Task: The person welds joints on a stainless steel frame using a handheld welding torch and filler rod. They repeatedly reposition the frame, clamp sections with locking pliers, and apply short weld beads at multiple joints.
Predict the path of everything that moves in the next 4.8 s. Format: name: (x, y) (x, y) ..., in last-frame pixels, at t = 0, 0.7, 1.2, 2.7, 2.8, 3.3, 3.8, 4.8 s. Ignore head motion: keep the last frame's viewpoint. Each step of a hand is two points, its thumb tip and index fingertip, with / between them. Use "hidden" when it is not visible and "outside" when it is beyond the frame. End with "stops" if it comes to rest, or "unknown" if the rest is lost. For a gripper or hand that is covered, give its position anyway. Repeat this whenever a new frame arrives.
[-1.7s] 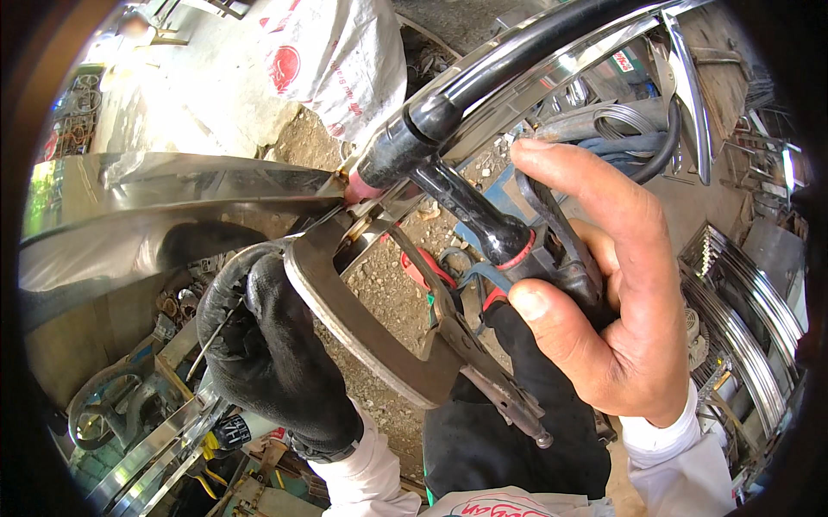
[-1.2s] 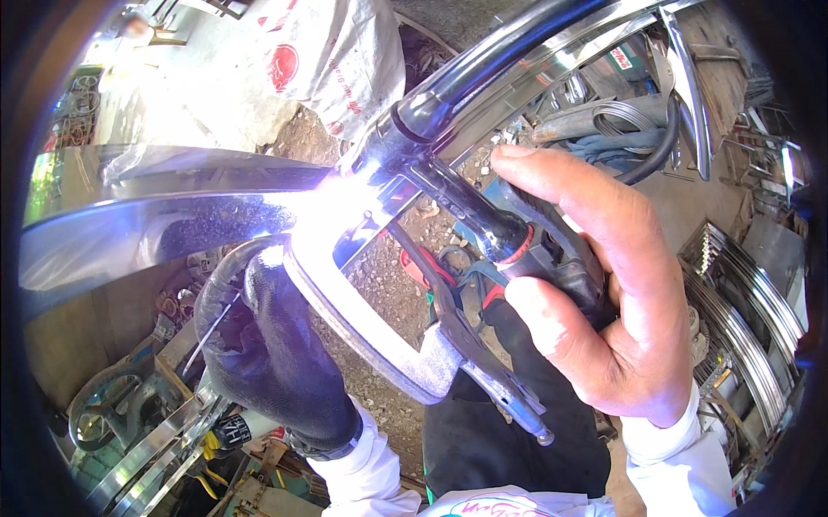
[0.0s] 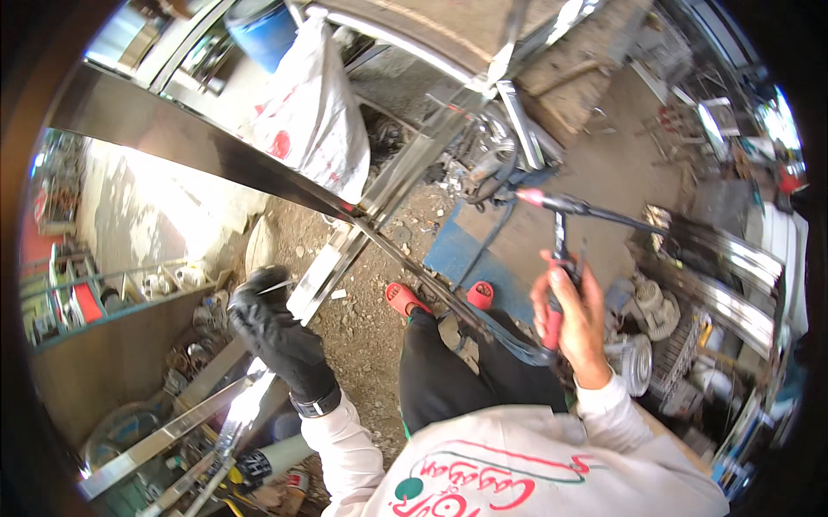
black and red TIG welding torch: (560, 252) (315, 337) (295, 331) (315, 324) (322, 322) (318, 329) (320, 377) (408, 306)
locking C-clamp pliers: (414, 269) (424, 278) (419, 255) (420, 261) (430, 263) (414, 269) (398, 274) (642, 197)
left hand: (264, 298)/(273, 280) (352, 356)/(366, 349) (347, 366)/(336, 348) (336, 352)/(348, 341) (337, 353)/(349, 344) (335, 361)/(345, 352) (346, 398)/(355, 394) (527, 151)/(530, 166)
right hand: (554, 271)/(543, 255) (445, 321)/(468, 302) (443, 295)/(466, 293) (472, 320)/(484, 301) (488, 304)/(488, 293) (468, 314)/(453, 309) (455, 321)/(448, 321) (628, 277)/(619, 282)

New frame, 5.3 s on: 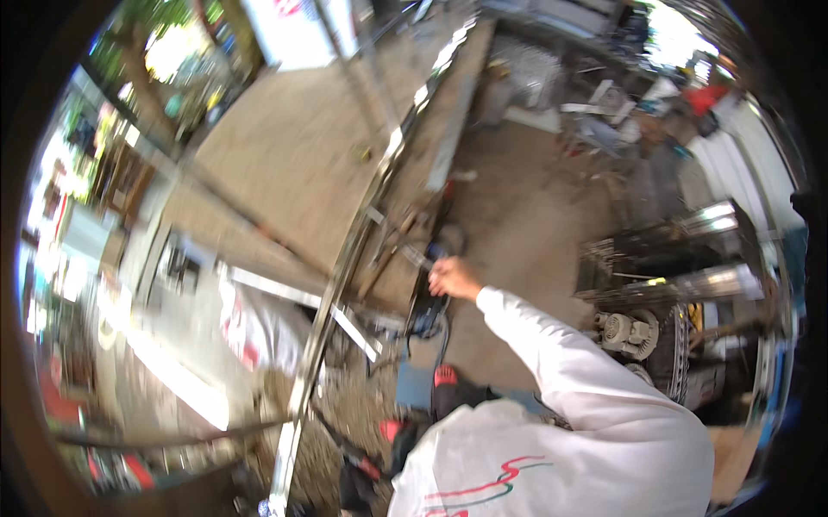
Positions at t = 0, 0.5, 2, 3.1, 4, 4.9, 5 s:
black and red TIG welding torch: (343, 443) (346, 449) (382, 379) (340, 423) (322, 436) stops
locking C-clamp pliers: (404, 246) (389, 263) (369, 290) hidden hidden hidden hidden
left hand: (352, 432)/(361, 433) (356, 467)/(366, 460) (279, 456)/(275, 448) (279, 459)/(275, 457) stops
right hand: (430, 276)/(430, 281) (417, 296)/(423, 291) (389, 394)/(389, 397) (344, 440)/(351, 411) (327, 447)/(327, 420) (326, 450)/(324, 425) (326, 451)/(323, 426)

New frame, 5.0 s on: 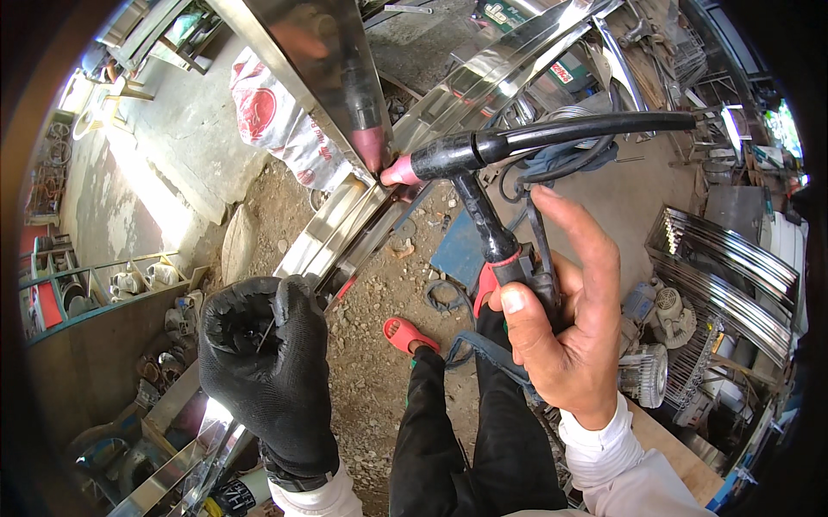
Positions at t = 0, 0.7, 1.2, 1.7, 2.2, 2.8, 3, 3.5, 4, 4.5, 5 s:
black and red TIG welding torch: (498, 243) (488, 259) (490, 256) (490, 258) (492, 256) (492, 255) (492, 257) (491, 258) (487, 260) (556, 289) (507, 339)
left hand: (292, 286)/(274, 288) (292, 285)/(278, 289) (291, 285)/(276, 289) (290, 295)/(270, 295) (299, 299)/(278, 295) (300, 292)/(283, 291) (300, 293)/(284, 292) (301, 290)/(281, 289) (291, 295)/(275, 293) (237, 310)/(246, 296) (241, 253)/(235, 255)
right hand: (508, 293)/(540, 198) (484, 314)/(533, 221) (491, 312)/(536, 217) (486, 315)/(534, 223) (493, 312)/(541, 215) (491, 311)/(538, 213) (491, 309)/(530, 213) (488, 314)/(532, 220) (487, 313)/(525, 217) (561, 317)/(555, 282) (505, 351)/(503, 350)

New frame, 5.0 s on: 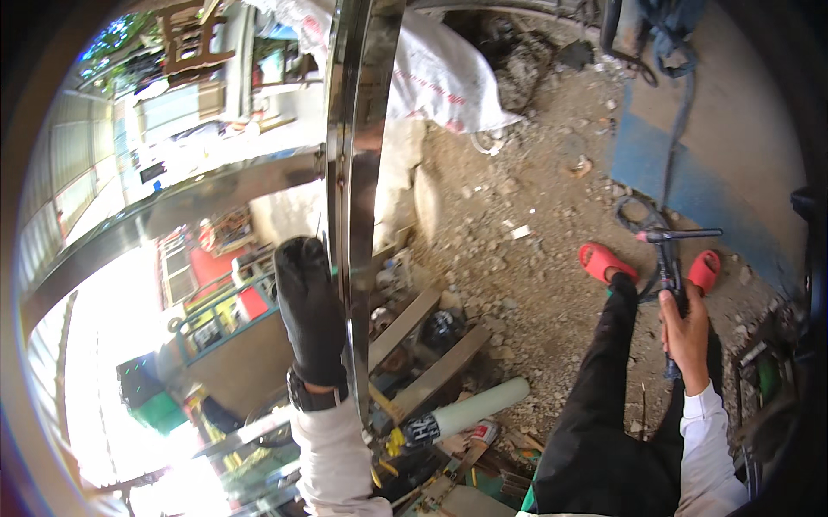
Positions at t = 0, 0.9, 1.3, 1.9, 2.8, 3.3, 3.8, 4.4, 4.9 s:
black and red TIG welding torch: (670, 274) (691, 276) (741, 349) hidden hidden hidden hidden hidden hidden
thin metal filler rod: hidden (320, 448) (455, 477) (533, 422) (701, 18) hidden hidden hidden hidden
left hand: (314, 248)/(317, 248) (325, 484)/(317, 469) (465, 484)/(464, 481) (544, 442)/(554, 433) (718, 48)/(738, 91) unknown
right hand: (666, 292)/(668, 289) (691, 272)/(686, 270) (732, 328)/(732, 332) unknown

